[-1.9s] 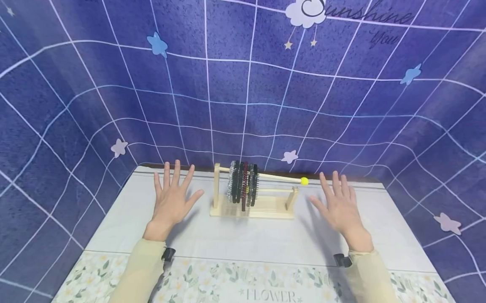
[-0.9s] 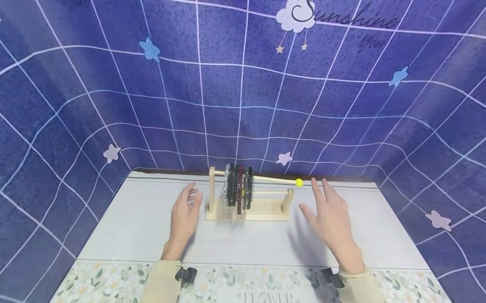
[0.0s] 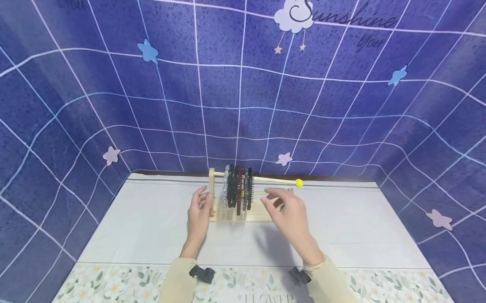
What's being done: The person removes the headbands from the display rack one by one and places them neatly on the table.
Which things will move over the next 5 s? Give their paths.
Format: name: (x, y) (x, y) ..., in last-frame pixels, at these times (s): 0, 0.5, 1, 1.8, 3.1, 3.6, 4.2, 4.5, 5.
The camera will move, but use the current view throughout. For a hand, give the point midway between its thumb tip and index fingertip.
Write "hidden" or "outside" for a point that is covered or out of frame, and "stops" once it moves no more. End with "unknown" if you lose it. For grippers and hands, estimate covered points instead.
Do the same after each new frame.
black toothed headband: (250, 188) (250, 188) (250, 187) (260, 185) (287, 178) (297, 176) (311, 176) (317, 176) (321, 178)
right hand: (258, 195) (247, 189) (246, 191) (256, 188) (288, 182) (298, 179) (310, 179) (316, 182) (318, 188)

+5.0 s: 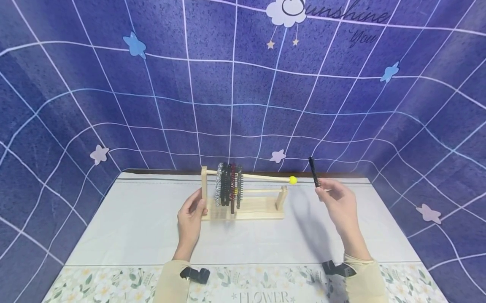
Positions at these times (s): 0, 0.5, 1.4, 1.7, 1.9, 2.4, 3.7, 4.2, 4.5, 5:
black toothed headband: (314, 175) (314, 181) (312, 190) (309, 192) (310, 192) (304, 198) (301, 203) stops
right hand: (312, 185) (316, 190) (312, 199) (311, 202) (311, 204) (307, 211) (306, 213) (307, 210) (312, 206) (317, 199)

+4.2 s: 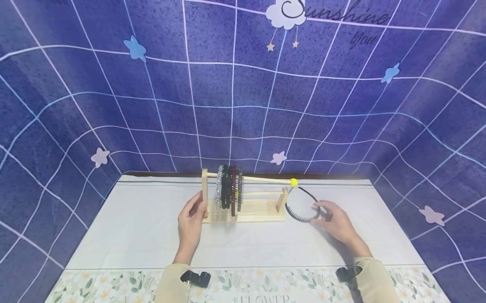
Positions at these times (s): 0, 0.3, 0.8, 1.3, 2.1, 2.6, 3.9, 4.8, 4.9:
right hand: (309, 212) (313, 208) (318, 201) (312, 197) (272, 203) (257, 200) (237, 192) stops

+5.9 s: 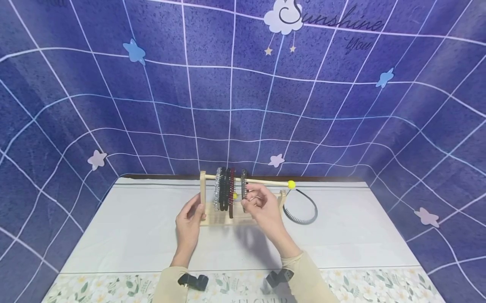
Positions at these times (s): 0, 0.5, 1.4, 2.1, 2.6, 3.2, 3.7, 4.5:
dark gray toothed headband: (245, 189) (250, 185) (257, 181) (264, 180) (273, 177) (285, 174) (295, 173) (307, 182)
right hand: (238, 196) (246, 190) (255, 185) (262, 185) (272, 182) (284, 179) (294, 177) (304, 184)

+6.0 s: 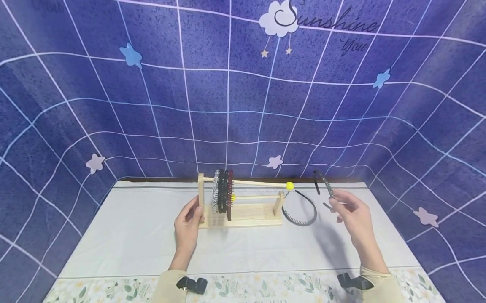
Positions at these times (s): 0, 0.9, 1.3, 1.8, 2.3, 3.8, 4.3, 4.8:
dark gray toothed headband: (325, 189) (331, 197) (335, 199) (338, 201) (337, 206) (334, 211) stops
right hand: (327, 195) (334, 208) (336, 212) (338, 216) (339, 221) (338, 226) (339, 220) (341, 208)

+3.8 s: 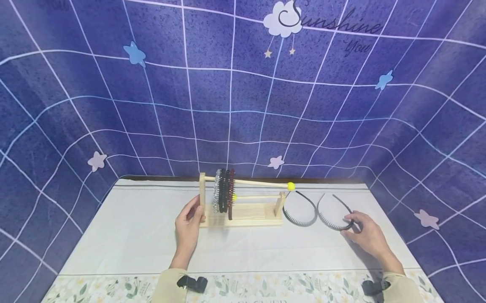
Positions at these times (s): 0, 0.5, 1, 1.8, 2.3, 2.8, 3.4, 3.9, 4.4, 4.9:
right hand: (339, 227) (339, 221) (341, 209) (329, 204) (307, 207) (290, 203) (261, 206) (252, 202) (239, 196) (230, 194)

